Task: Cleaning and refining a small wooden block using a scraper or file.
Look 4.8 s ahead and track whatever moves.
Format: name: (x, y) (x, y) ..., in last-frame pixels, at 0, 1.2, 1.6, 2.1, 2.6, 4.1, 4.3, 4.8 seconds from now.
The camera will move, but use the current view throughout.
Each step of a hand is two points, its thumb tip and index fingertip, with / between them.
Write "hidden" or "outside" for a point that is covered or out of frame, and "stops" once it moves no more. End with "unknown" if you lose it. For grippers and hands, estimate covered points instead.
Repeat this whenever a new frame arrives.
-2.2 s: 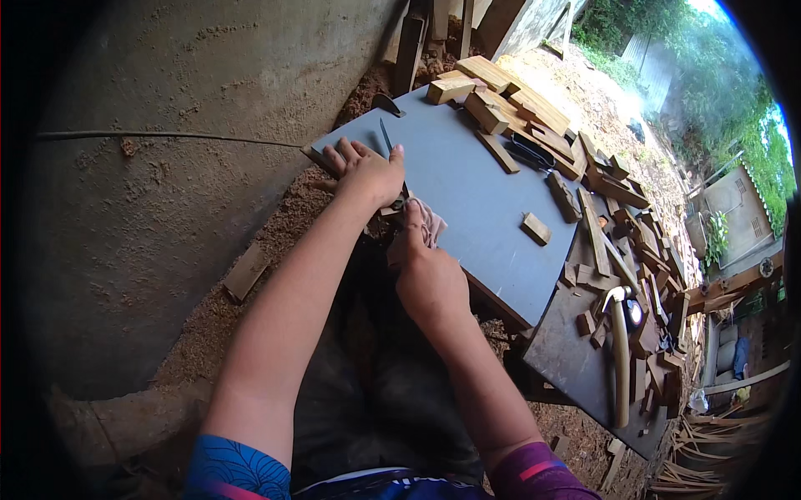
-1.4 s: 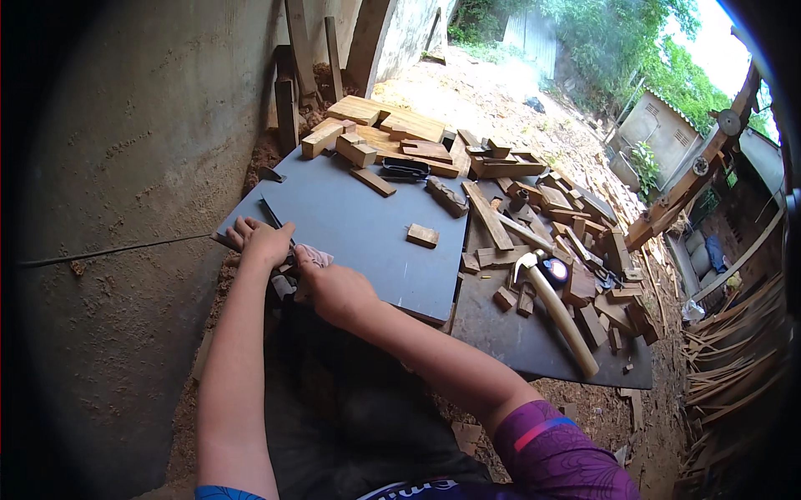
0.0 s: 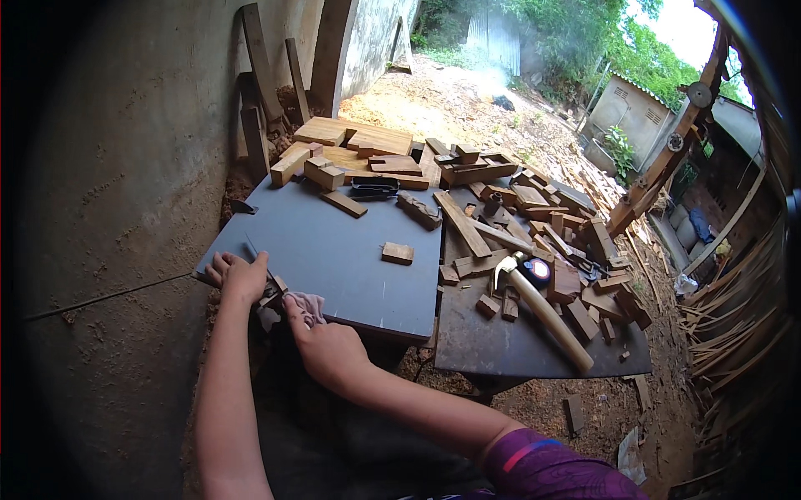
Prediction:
flat metal saw blade with wrapped handle: (278, 287) (275, 275) (274, 274) (276, 281) (271, 275) (291, 303) (280, 282) (272, 276)
pale pink cloth rag: (305, 307) (298, 288) (298, 288) (300, 293) (296, 288) (319, 318) (306, 298) (297, 291)
left hand: (263, 258)/(218, 258) (250, 275)/(251, 293) stops
right hand: (315, 343)/(296, 301) (304, 321)/(286, 279) (313, 325)/(289, 282) (317, 329)/(292, 286) (302, 319)/(284, 277) (331, 352)/(304, 310) (316, 334)/(291, 290) (311, 325)/(285, 282)

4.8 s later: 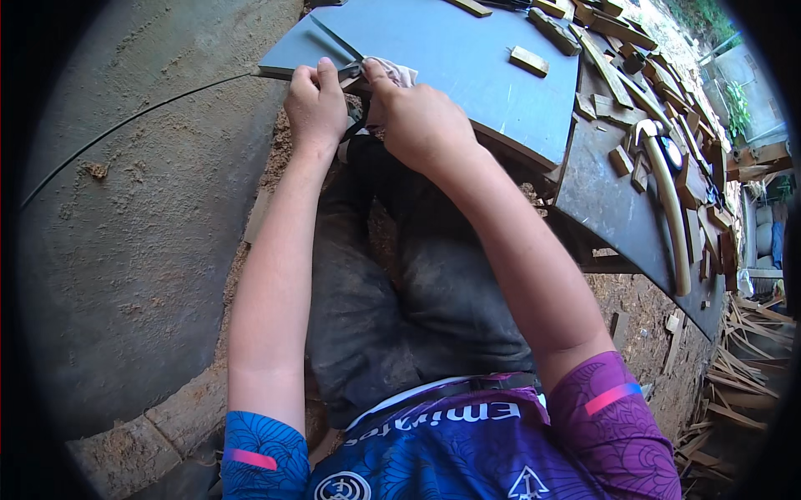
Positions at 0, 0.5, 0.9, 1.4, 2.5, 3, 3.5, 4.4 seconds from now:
flat metal saw blade with wrapped handle: (360, 59) (392, 99) (387, 94) (370, 64) (364, 54) (377, 82) (374, 74) (402, 104)
pale pink cloth rag: (393, 79) (429, 122) (424, 116) (403, 87) (398, 75) (401, 108) (399, 114) (415, 124)
left hand: (324, 61)/(323, 84) (328, 67)/(329, 86) (332, 64)/(331, 83) (333, 57)/(329, 81) (334, 56)/(330, 83) (341, 55)/(327, 87) (344, 57)/(327, 84) (336, 58)/(323, 88)
right hand: (404, 123)/(377, 68) (441, 158)/(412, 103) (432, 150)/(402, 99) (421, 124)/(385, 69) (412, 129)/(392, 76) (421, 157)/(393, 99) (443, 113)/(396, 82) (424, 160)/(420, 124)

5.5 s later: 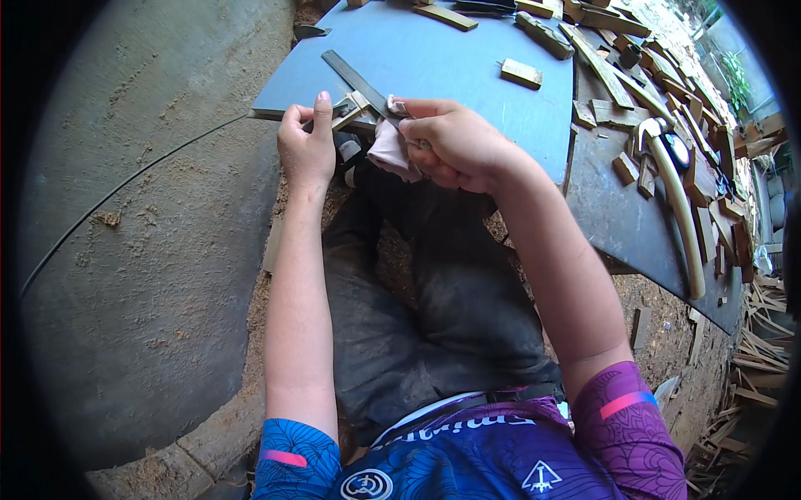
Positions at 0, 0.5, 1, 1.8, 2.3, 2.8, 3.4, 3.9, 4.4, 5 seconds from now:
flat metal saw blade with wrapped handle: (386, 111) (415, 142) (398, 226) (396, 256) (432, 163) (390, 141) (384, 133) (403, 128) (390, 134) (368, 120)
pale pink cloth rag: (393, 146) (426, 168) (417, 249) (418, 261) (457, 181) (404, 149) (396, 168) (413, 166) (409, 178) (391, 162)
left hand: (327, 95)/(320, 124) (364, 96)/(293, 78) (371, 101)/(329, 135) (359, 101)/(282, 108) (365, 99)/(292, 107) (376, 95)/(311, 111) (374, 96)/(305, 107) (379, 94)/(295, 104) (344, 83)/(306, 96) (340, 87)/(312, 96)
right hand: (402, 127)/(387, 114) (445, 223)/(447, 168) (442, 296)/(434, 249) (446, 307)/(429, 262) (471, 228)/(465, 180) (410, 186)/(409, 152) (393, 164)/(386, 155) (448, 164)/(431, 136) (441, 206)/(425, 151) (413, 187)/(398, 129)

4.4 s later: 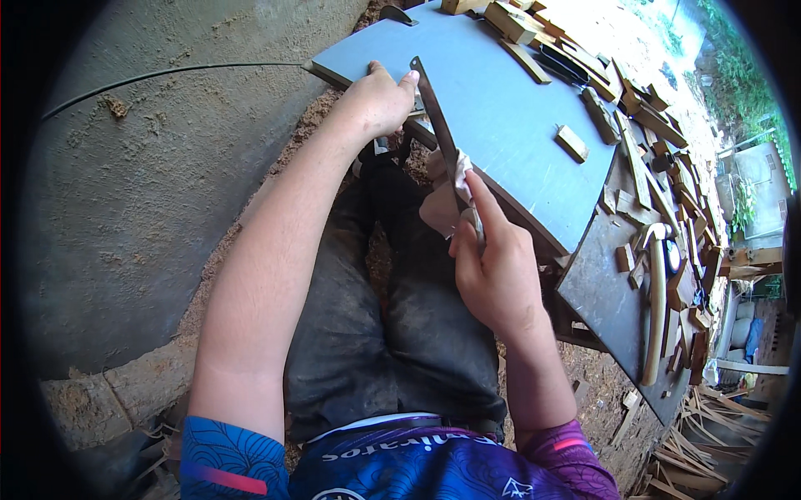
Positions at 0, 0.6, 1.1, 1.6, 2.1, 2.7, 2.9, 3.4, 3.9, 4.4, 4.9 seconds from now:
flat metal saw blade with wrapped handle: (448, 147) (428, 124) (432, 138) (442, 161) (443, 168) (424, 169) (409, 102) (417, 113) (415, 109) (406, 109) (428, 106)
pale pink cloth rag: (448, 196) (432, 174) (440, 190) (462, 204) (460, 209) (450, 213) (420, 137) (428, 154) (426, 146) (421, 145) (441, 138)
left hand: (412, 77)/(365, 71) (405, 78)/(371, 73) (400, 77)/(372, 68) (397, 79)/(382, 82) (380, 85)/(370, 69) (366, 87)/(364, 78) (372, 83)/(373, 75) (363, 82)/(362, 77) (366, 81)/(365, 73) (363, 80)/(361, 74) (394, 80)/(387, 75)
right hand: (468, 235)/(473, 178) (443, 205)/(452, 145) (459, 228)/(457, 159) (465, 255)/(458, 182) (473, 266)/(467, 190) (435, 250)/(438, 180) (408, 169)/(418, 115) (415, 184)/(424, 124) (416, 178)/(429, 120) (412, 180)/(417, 120) (439, 183)/(440, 128)

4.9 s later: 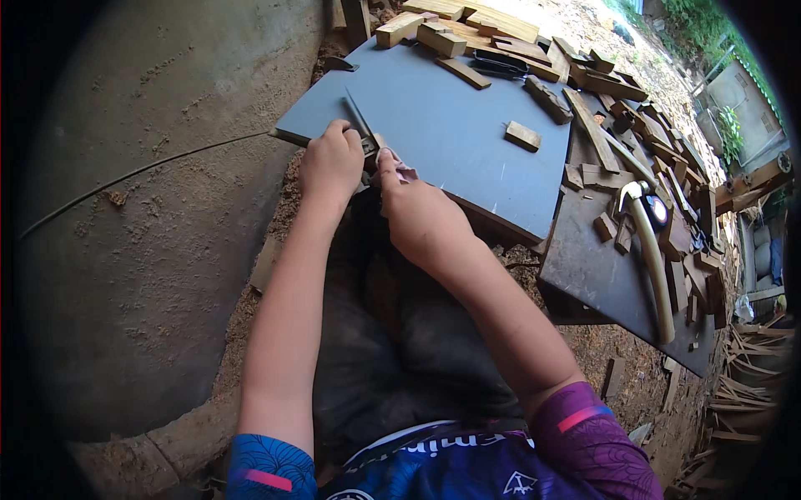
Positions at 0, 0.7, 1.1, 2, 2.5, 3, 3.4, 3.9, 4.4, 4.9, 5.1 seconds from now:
flat metal saw blade with wrapped handle: (379, 146) (404, 165) (415, 181) (421, 196) (425, 201) (418, 202) (384, 183) (392, 194) (419, 201) (401, 170) (395, 186)
pale pink cloth rag: (398, 171) (432, 201) (444, 216) (452, 232) (452, 233) (453, 236) (419, 217) (435, 232) (457, 237) (441, 204) (426, 219)
right hand: (405, 211)/(396, 162) (445, 253)/(423, 195) (449, 260)/(425, 194) (451, 266)/(428, 207) (451, 273)/(432, 210) (458, 272)/(431, 211) (428, 251)/(411, 194) (436, 269)/(416, 204) (455, 271)/(433, 213) (440, 249)/(414, 184) (443, 268)/(420, 212)

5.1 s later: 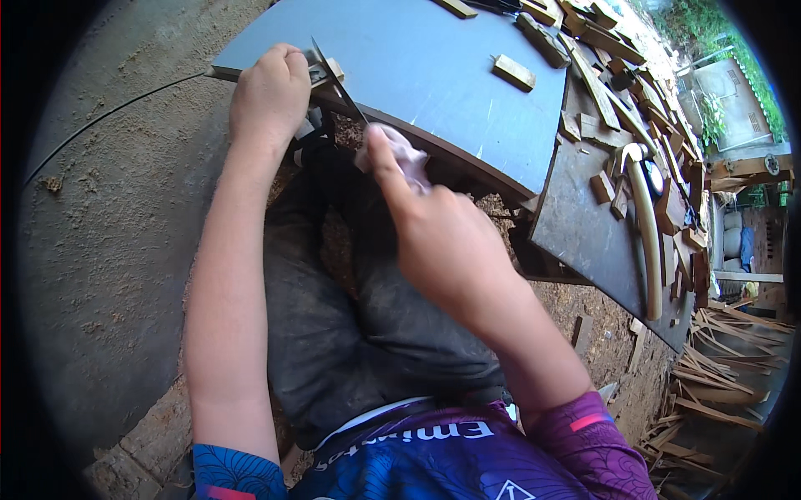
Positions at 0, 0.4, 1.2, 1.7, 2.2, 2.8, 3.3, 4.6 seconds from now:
flat metal saw blade with wrapped handle: (360, 117) (369, 121) (475, 57) (474, 65) (451, 74) (443, 64) (483, 62) (483, 62)
pale pink cloth rag: (398, 157) (408, 162) (520, 78) (519, 88) (498, 93) (487, 83) (528, 84) (528, 84)
left hand: (290, 48)/(293, 54) (293, 50)/(293, 64) (313, 80)/(302, 89) (301, 76)/(294, 89) (268, 75)/(290, 74) (308, 69)/(316, 78) (320, 67)/(324, 76) (277, 72)/(288, 80)
right hand: (422, 222)/(392, 149) (428, 221)/(402, 144) (517, 140)/(508, 87) (514, 158)/(502, 100) (517, 175)/(492, 120) (504, 146)/(492, 101) (373, 132)/(364, 130) (413, 113)/(412, 105)

